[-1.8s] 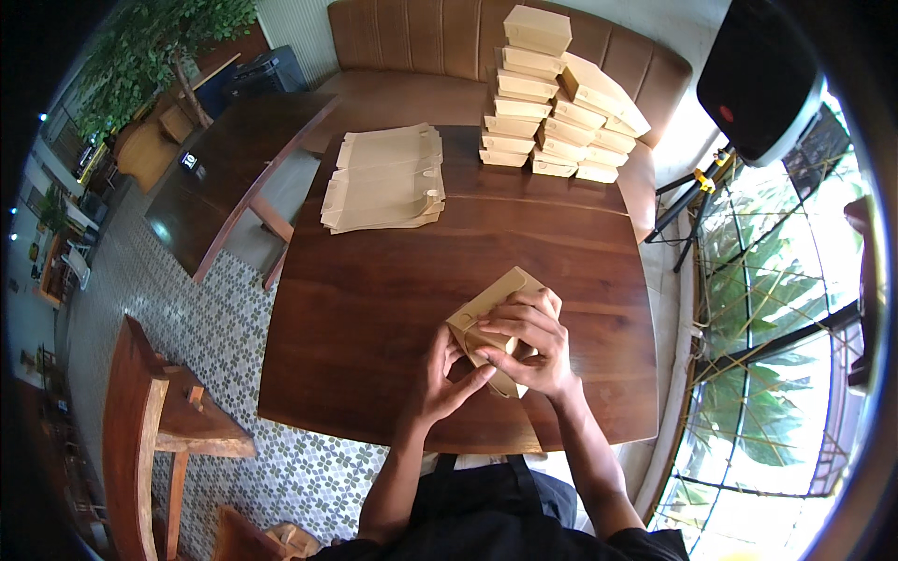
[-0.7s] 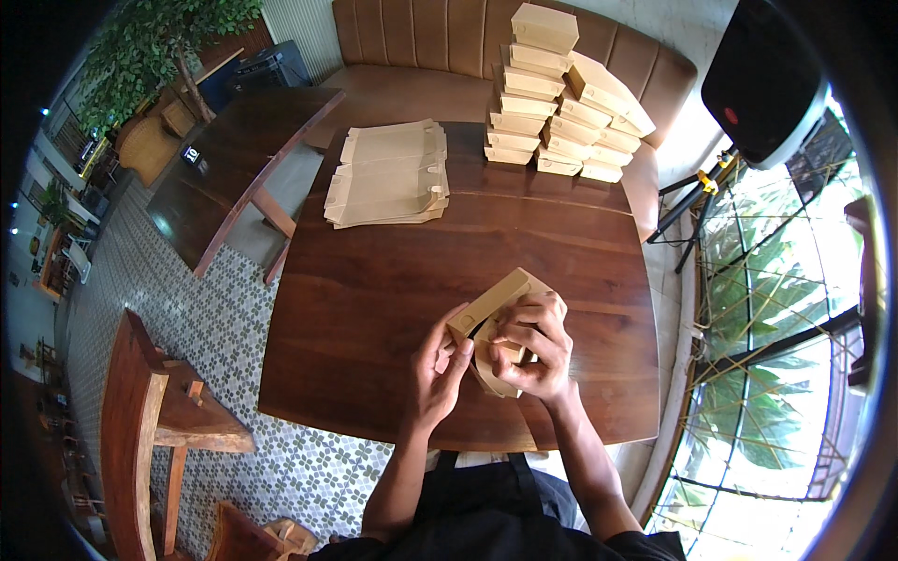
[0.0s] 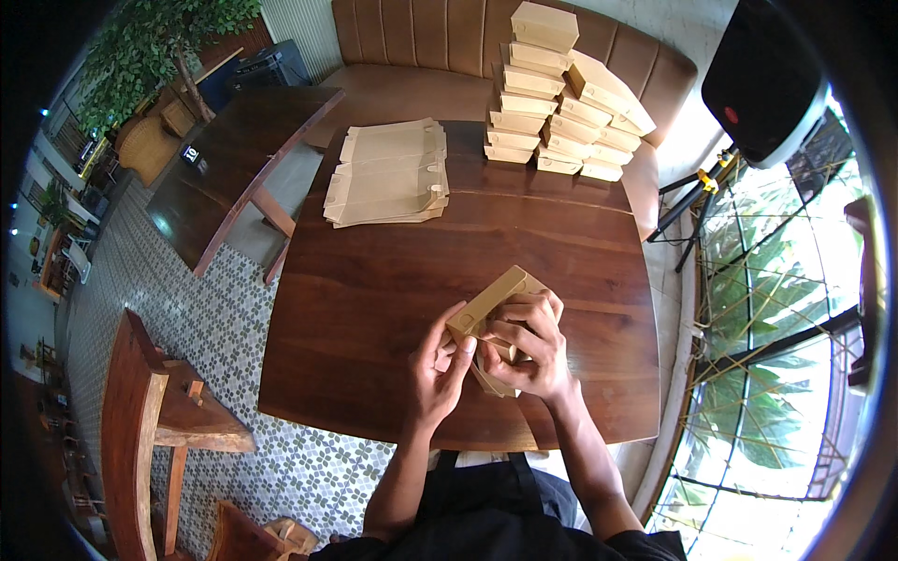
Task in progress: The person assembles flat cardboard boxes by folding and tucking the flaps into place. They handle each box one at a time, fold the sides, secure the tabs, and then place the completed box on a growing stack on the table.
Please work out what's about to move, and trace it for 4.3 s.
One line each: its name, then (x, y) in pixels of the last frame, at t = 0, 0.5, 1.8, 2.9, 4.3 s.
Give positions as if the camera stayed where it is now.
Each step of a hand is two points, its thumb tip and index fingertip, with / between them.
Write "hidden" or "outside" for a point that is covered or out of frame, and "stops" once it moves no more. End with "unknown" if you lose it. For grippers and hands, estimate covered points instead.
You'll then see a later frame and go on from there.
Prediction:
folded cardboard box: (501, 320) (498, 323) (476, 291) (526, 220) (578, 234)
left hand: (471, 339)/(461, 301) (508, 363)/(466, 299) (494, 333)/(471, 295) (483, 337)/(484, 324) (482, 338)/(485, 328)
right hand: (486, 348)/(488, 333) (515, 359)/(552, 300) (510, 339)/(510, 293) (483, 255)/(529, 215) (545, 272)/(584, 246)

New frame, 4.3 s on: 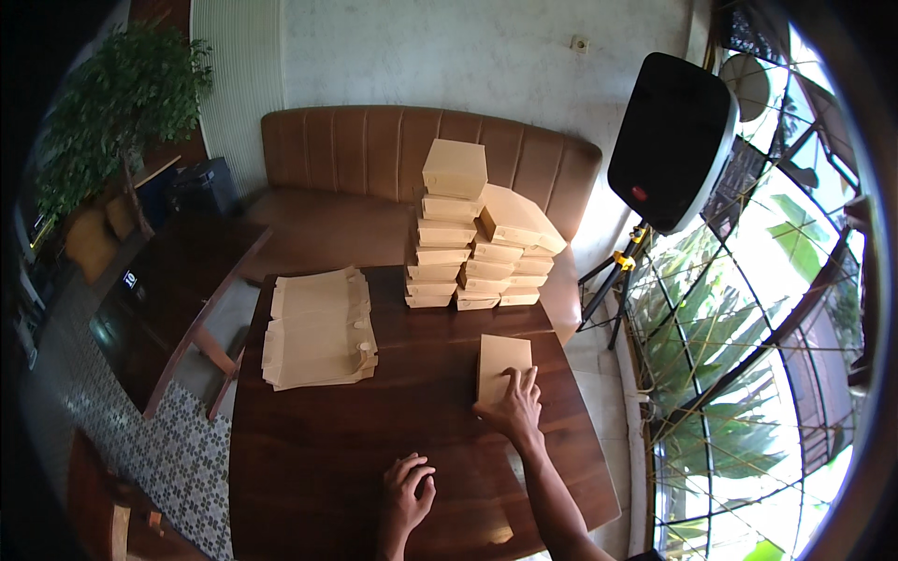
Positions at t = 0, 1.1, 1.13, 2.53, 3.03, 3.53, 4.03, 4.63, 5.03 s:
folded cardboard box: (504, 369) (501, 190) stops
left hand: (432, 480)/(432, 471) (427, 482)/(431, 475) (427, 482)/(431, 475) (427, 479)/(431, 473) (366, 363)/(348, 349) (317, 349)/(316, 349) (332, 350)/(324, 350) (338, 354)/(327, 339) (339, 372)/(334, 360)
right hand: (479, 408)/(512, 375) (494, 183)/(512, 178) (500, 177)/(514, 177) (560, 187)/(557, 191) (514, 460)/(516, 457) (512, 460)/(509, 456) (507, 462)/(505, 458) stops

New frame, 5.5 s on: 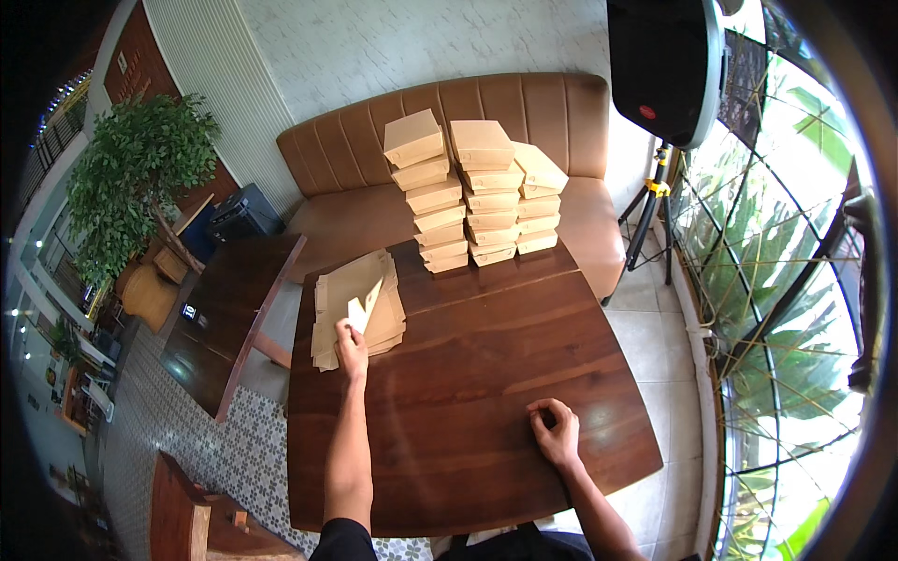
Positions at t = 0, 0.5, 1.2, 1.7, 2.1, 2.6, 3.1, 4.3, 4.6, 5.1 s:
flat cardboard box blank: (361, 300) (358, 302) (366, 302) (369, 302) (375, 305) (329, 307) (383, 299) stops
flat cardboard box blank: hidden hidden hidden hidden hidden (374, 310) (416, 361) (494, 428) stops
left hand: (352, 327)/(347, 321) (374, 334)/(367, 317) (374, 326)/(374, 327) (364, 324)/(366, 324) (371, 329)/(371, 327) (291, 338)/(292, 336) (460, 420)/(459, 409) (507, 374)/(508, 349) stops
right hand: (536, 412)/(534, 409) (536, 413)/(533, 410) (539, 412)/(539, 410) (501, 392)/(501, 385) (398, 331)/(403, 329) (412, 334)/(417, 337) (510, 353)/(478, 362) (516, 391)/(521, 362) (512, 396)/(519, 357) (509, 419)/(526, 374)

